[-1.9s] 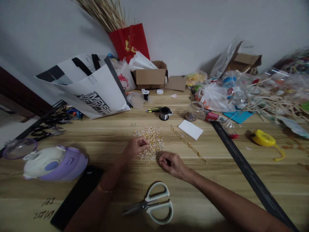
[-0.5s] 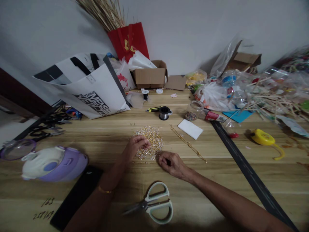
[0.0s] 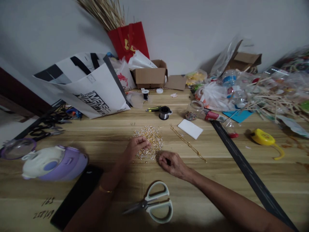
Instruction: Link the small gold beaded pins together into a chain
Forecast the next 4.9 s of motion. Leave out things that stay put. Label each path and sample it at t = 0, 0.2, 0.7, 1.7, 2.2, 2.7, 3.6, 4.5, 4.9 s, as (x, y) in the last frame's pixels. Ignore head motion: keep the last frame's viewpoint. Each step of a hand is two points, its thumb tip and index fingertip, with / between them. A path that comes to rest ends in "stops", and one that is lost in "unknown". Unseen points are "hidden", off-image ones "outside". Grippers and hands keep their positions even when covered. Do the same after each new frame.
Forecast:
small gold beaded pin: hidden hidden hidden hidden hidden hidden (152, 141) (157, 155) (157, 151)
left hand: (150, 142)/(150, 145) (151, 144)/(150, 146) (143, 133)/(144, 133) (152, 146)/(152, 140) (152, 146)/(154, 140) (155, 148)/(153, 142) (153, 146)/(153, 142) (153, 160)/(158, 160) (158, 154)/(156, 151)

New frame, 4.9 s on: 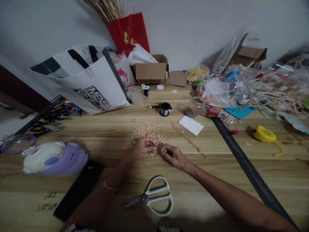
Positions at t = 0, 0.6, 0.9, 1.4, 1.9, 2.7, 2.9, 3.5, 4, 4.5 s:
left hand: (159, 150)/(156, 147) (163, 151)/(159, 149) (164, 152)/(159, 149) (163, 152)/(159, 149) (164, 152)/(159, 149) (161, 156)/(160, 154) (159, 155)/(160, 155) (162, 155)/(159, 154) (162, 152)/(159, 153) (162, 152)/(158, 153)

